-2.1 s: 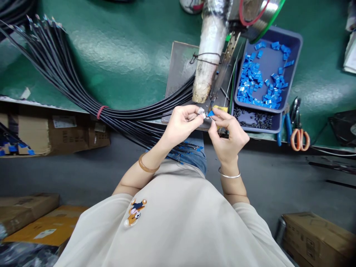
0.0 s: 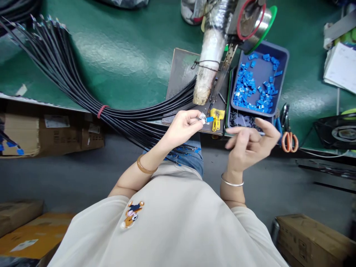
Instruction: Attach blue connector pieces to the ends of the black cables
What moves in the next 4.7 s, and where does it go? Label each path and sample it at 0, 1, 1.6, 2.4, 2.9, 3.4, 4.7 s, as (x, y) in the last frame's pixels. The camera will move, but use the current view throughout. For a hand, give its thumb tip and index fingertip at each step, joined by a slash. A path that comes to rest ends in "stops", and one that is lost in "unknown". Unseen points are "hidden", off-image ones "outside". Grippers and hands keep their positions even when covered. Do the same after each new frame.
black cable: (191, 123) (192, 120) (192, 120) (196, 135) hidden hidden hidden
blue connector piece: (210, 119) (211, 116) (210, 116) (211, 137) hidden hidden hidden
black cable: hidden hidden hidden hidden (174, 132) (187, 126) (192, 133)
thin metal pick: hidden hidden hidden (230, 99) (255, 104) (247, 88) (226, 109)
left hand: (205, 123)/(204, 126) (207, 121)/(204, 123) (207, 121)/(204, 123) (206, 140)/(205, 142) (188, 128)/(189, 128) (196, 130)/(194, 130) (209, 137)/(200, 140)
right hand: (240, 131)/(248, 123) (212, 124)/(212, 127) (212, 124)/(211, 125) (230, 124)/(230, 126) (275, 128)/(263, 129) (246, 117)/(246, 118) (206, 131)/(205, 130)

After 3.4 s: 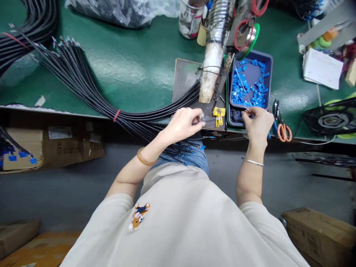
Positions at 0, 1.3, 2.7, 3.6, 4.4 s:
black cable: (195, 123) (202, 127) (196, 125) stops
thin metal pick: (243, 88) (228, 104) hidden (228, 99) (227, 99)
left hand: (203, 125)/(201, 126) (217, 129)/(208, 133) (207, 125)/(205, 125) (214, 125)/(206, 126) (212, 124)/(208, 125)
right hand: (244, 113)/(244, 113) (213, 125)/(211, 125) stops

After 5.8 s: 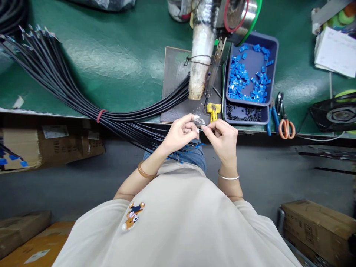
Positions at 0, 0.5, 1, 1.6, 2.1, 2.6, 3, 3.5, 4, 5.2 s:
black cable: (190, 129) (190, 130) (186, 128) (181, 125) (189, 124) stops
thin metal pick: (231, 89) (245, 80) (257, 73) (253, 73) (221, 90) (220, 91) hidden hidden hidden hidden
left hand: (201, 133)/(201, 126) (199, 137)/(202, 135) (199, 145)/(201, 149) (195, 126)/(194, 124) (208, 126)/(202, 125) (206, 129)/(202, 128) (205, 124)/(198, 127) (204, 128)/(200, 130) (203, 128)/(198, 128) (203, 127)/(199, 127)
right hand: (204, 126)/(207, 132) (206, 132)/(207, 133) (264, 102)/(266, 103) (256, 92)/(257, 93) (207, 125)/(207, 125) (205, 126)/(205, 126) (214, 124)/(211, 125) (217, 125)/(215, 128) (212, 129)/(213, 129) (212, 128)/(214, 130)

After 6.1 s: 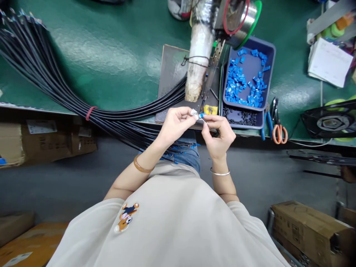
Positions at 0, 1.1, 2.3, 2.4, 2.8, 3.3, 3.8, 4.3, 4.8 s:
right hand: (205, 125)/(205, 128) (205, 118)/(205, 121) (230, 120)/(233, 113) (227, 120)/(229, 114) (205, 120)/(206, 123) stops

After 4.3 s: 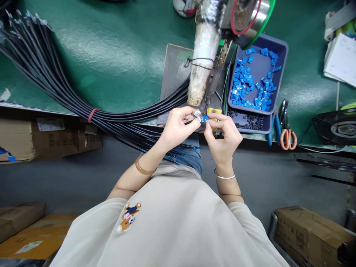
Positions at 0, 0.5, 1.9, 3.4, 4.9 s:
black cable: (189, 119) (189, 120) (187, 137) (189, 135) (190, 138)
blue connector piece: (205, 118) (205, 119) (209, 133) (208, 126) (207, 127)
left hand: (200, 121)/(198, 123) (200, 121)/(197, 124) (199, 136)/(195, 141) (201, 133)/(197, 136) (201, 135)/(200, 136)
right hand: (208, 125)/(208, 129) (207, 125)/(207, 129) (210, 129)/(211, 132) (206, 132)/(204, 131) (206, 131)/(206, 135)

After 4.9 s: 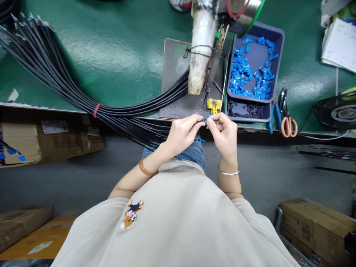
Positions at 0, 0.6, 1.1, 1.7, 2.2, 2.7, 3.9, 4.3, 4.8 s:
black cable: (192, 128) (188, 125) (190, 126) (189, 121) (191, 119) (188, 114) (190, 107) stops
blue connector piece: (209, 116) (209, 118) (209, 120) (207, 117) (206, 116) (206, 112) (207, 106) stops
left hand: (202, 124)/(202, 126) (204, 122)/(197, 129) (203, 126)/(198, 129) (200, 121)/(195, 124) (200, 120)/(201, 122) (202, 114)/(197, 120) (202, 109)/(201, 112) stops
right hand: (207, 120)/(208, 124) (210, 123)/(205, 120) (216, 121)/(210, 116) (211, 116)/(207, 114) (211, 116)/(207, 117) (225, 118)/(228, 111) (211, 115)/(211, 119) stops

